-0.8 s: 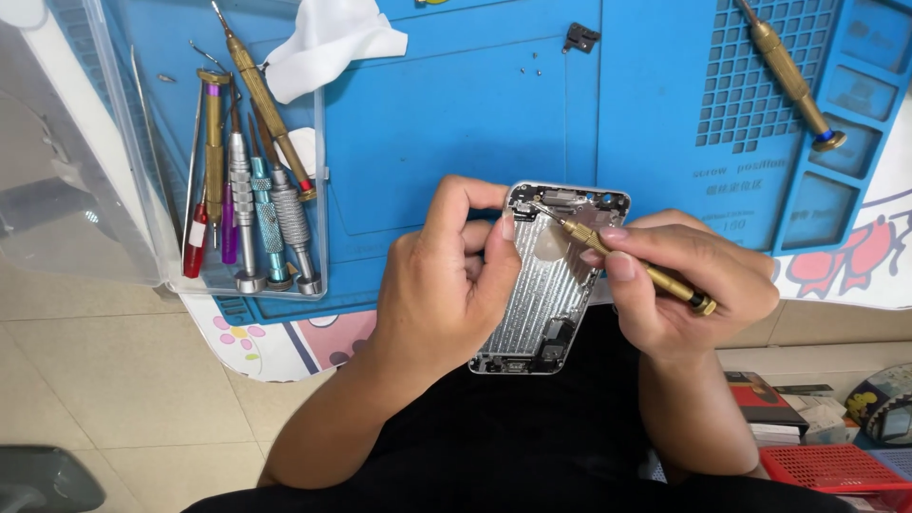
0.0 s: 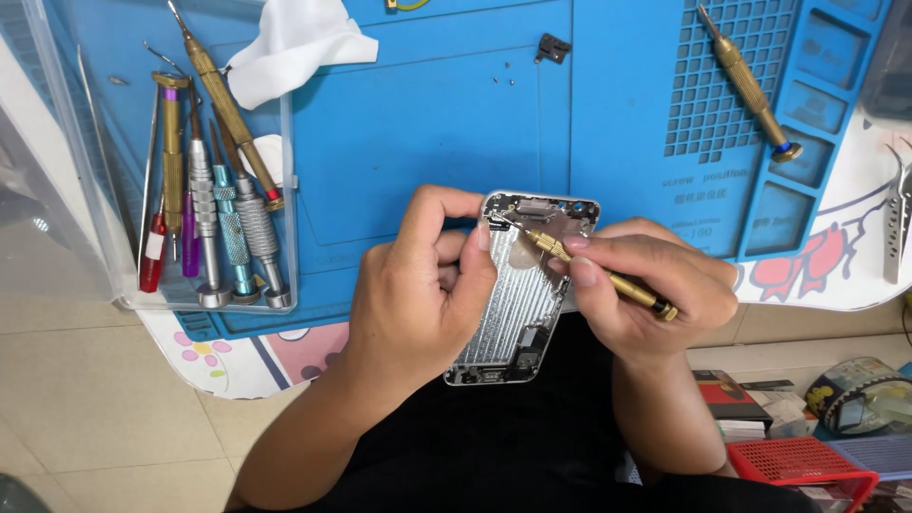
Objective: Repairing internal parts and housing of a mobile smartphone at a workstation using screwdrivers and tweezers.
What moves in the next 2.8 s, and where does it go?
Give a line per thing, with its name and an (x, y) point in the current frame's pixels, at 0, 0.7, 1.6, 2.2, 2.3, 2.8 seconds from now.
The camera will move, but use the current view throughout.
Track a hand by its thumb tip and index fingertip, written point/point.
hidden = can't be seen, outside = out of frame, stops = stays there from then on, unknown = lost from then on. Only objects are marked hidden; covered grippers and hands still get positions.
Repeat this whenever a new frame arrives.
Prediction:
silver smartphone housing: (522, 289) (523, 287) (504, 344) stops
brass screwdriver with black ring: (601, 276) (603, 272) (650, 280) (648, 286) (650, 285) (658, 285)
left hand: (491, 231)/(480, 211) (494, 230)/(483, 211) (509, 281)/(504, 255) (511, 287)/(503, 258) stops
right hand: (576, 243)/(586, 231) (573, 244)/(587, 231) (613, 273)/(627, 245) (607, 277)/(621, 256) stops

